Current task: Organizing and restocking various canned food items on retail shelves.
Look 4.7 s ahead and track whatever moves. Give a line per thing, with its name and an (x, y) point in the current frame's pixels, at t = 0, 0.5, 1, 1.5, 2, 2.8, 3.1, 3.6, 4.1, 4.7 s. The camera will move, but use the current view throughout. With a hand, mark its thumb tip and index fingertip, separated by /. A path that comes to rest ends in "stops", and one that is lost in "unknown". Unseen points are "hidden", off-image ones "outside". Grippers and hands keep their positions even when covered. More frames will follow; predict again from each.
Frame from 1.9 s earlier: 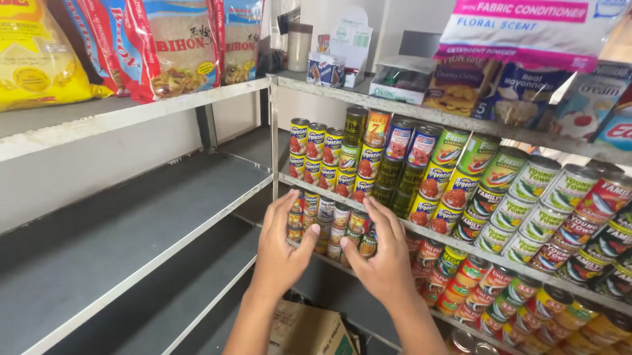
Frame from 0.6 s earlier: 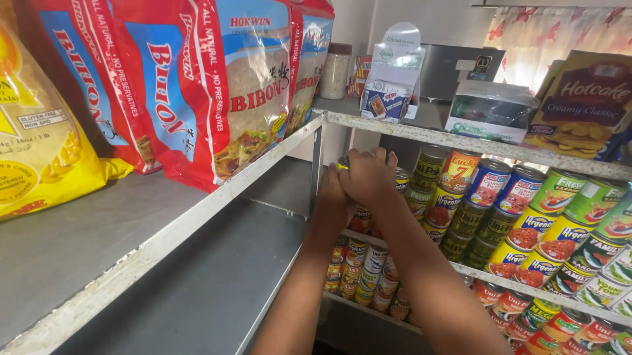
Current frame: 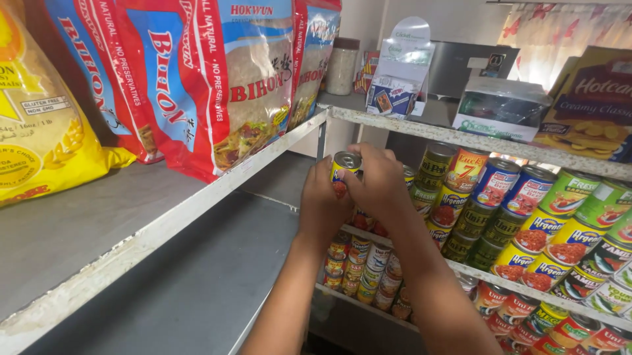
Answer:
small yellow Argentina can: (344, 173) (319, 212) (321, 219) (311, 228) (288, 260) outside hidden hidden hidden hidden
small yellow Argentina can: hidden (349, 206) (343, 214) (336, 221) (328, 229) outside outside hidden hidden hidden
left hand: (352, 182)/(331, 155) (331, 215)/(311, 196) (334, 222)/(311, 204) (327, 227)/(300, 210) (299, 260)/(274, 239) outside outside unknown
right hand: (342, 174)/(351, 147) (348, 213)/(346, 195) (333, 216)/(344, 186) (337, 219)/(339, 196) (323, 231)/(328, 196) outside outside unknown

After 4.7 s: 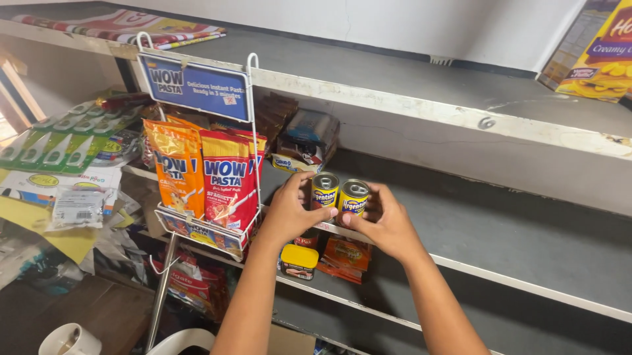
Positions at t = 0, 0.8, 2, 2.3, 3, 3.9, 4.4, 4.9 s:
small yellow Argentina can: (324, 193) (323, 195) (325, 193) (309, 190) (294, 184) (289, 190) (279, 198) (279, 198)
small yellow Argentina can: (354, 201) (343, 200) (337, 199) (322, 195) (305, 191) (305, 194) (312, 190) hidden
left hand: (334, 209)/(316, 175) (324, 215)/(312, 194) (321, 211)/(299, 191) (305, 206)/(285, 187) (287, 203)/(265, 191) (291, 211)/(263, 197) (371, 229)/(358, 204) (609, 337)/(612, 308)
right hand: (346, 217)/(359, 187) (334, 220)/(352, 197) (337, 223)/(334, 192) (322, 218)/(316, 187) (303, 213)/(299, 183) (303, 217)/(306, 187) (396, 225)/(429, 187) outside

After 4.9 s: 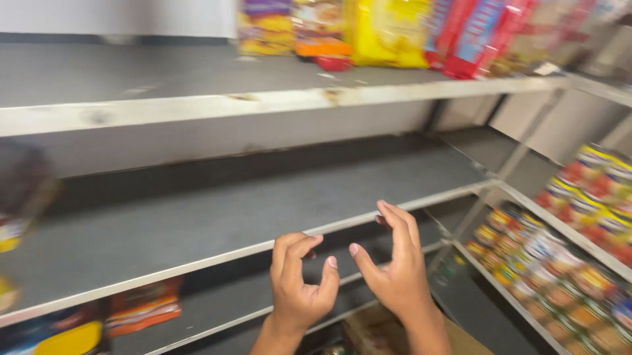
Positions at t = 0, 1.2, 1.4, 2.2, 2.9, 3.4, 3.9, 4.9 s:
small yellow Argentina can: (585, 166) (585, 166) (580, 158) (574, 158) (559, 151) (541, 158) (538, 167) (416, 182)
small yellow Argentina can: (612, 177) (612, 177) hidden hidden (579, 156) (571, 171) (575, 181) (440, 186)
left hand: (329, 259)/(318, 238) (564, 160)/(561, 140) (577, 154)/(571, 132) (578, 157)/(576, 143) (563, 153)/(557, 136) (548, 158)/(542, 139) (544, 157)/(544, 151) (419, 174)/(412, 161)
right hand: (355, 247)/(381, 204) (577, 173)/(618, 144) (596, 160)/(625, 135) (585, 161)/(609, 147) (575, 159)/(599, 134) (567, 167)/(596, 138) (605, 168)/(593, 161) (467, 173)/(450, 166)

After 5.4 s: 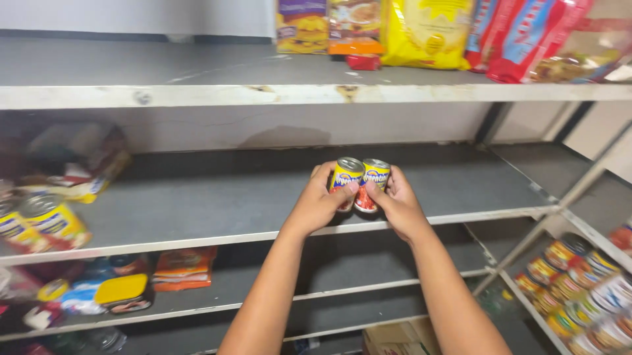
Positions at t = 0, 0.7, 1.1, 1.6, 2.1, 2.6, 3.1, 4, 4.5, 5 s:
small yellow Argentina can: (347, 181) (290, 194) (289, 195) (290, 191) (222, 196) (22, 190) outside stops
small yellow Argentina can: (372, 185) (325, 194) stops
left hand: (355, 186)/(347, 167) (293, 205)/(277, 171) (282, 204)/(269, 173) (287, 209)/(279, 186) (202, 214)/(199, 181) outside outside outside outside outside
right hand: (369, 182)/(370, 170) (309, 214)/(320, 183) (309, 217)/(313, 208) (289, 223)/(297, 204) (214, 224)/(231, 192) outside outside outside outside outside

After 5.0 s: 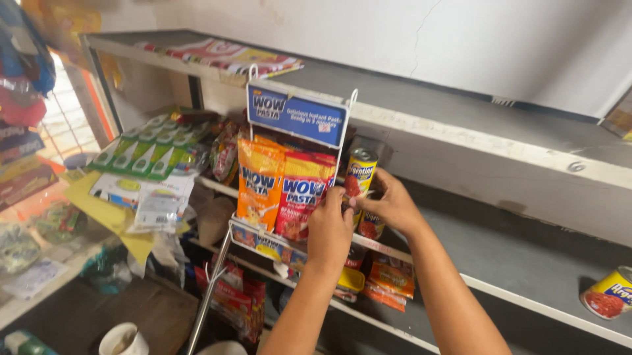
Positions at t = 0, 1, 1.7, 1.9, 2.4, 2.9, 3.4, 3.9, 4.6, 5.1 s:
small yellow Argentina can: (609, 293) (609, 293) (609, 293) (609, 293) (609, 293) (610, 290) (592, 270) (451, 214) (387, 181) (385, 183)
left hand: (351, 209)/(342, 191) (350, 212)/(340, 198) (403, 249)/(388, 221) (463, 260)/(455, 242) (628, 297)/(603, 268) outside/(613, 269) (627, 285)/(612, 256) (467, 233)/(450, 205) (380, 233)/(365, 223) (360, 210)/(346, 188)
right hand: (352, 203)/(355, 176) (352, 204)/(355, 179) (420, 211)/(435, 187) (485, 236)/(505, 213) outside outside (604, 297)/(613, 264) (450, 240)/(460, 207) (378, 201)/(391, 174) (375, 212)/(387, 180)

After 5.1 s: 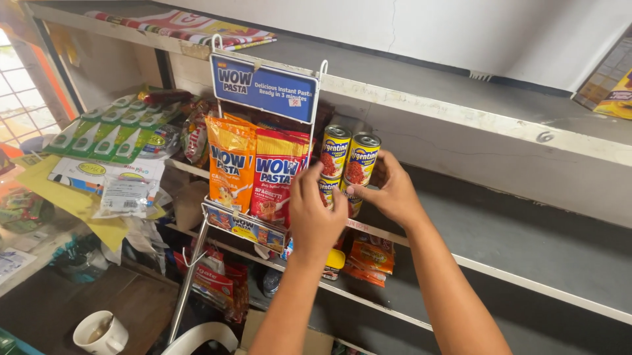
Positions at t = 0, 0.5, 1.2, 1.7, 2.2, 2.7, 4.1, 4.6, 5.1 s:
left hand: (333, 187)/(318, 164) (343, 192)/(311, 157) (339, 195)/(311, 162) (335, 197)/(311, 162) (334, 198)/(313, 163) (333, 197)/(313, 164) (630, 295)/(623, 267) outside outside
right hand: (350, 189)/(362, 156) (348, 188)/(366, 152) (351, 191)/(357, 175) (349, 198)/(353, 185) (353, 194)/(359, 171) (398, 150)/(351, 152) outside outside outside

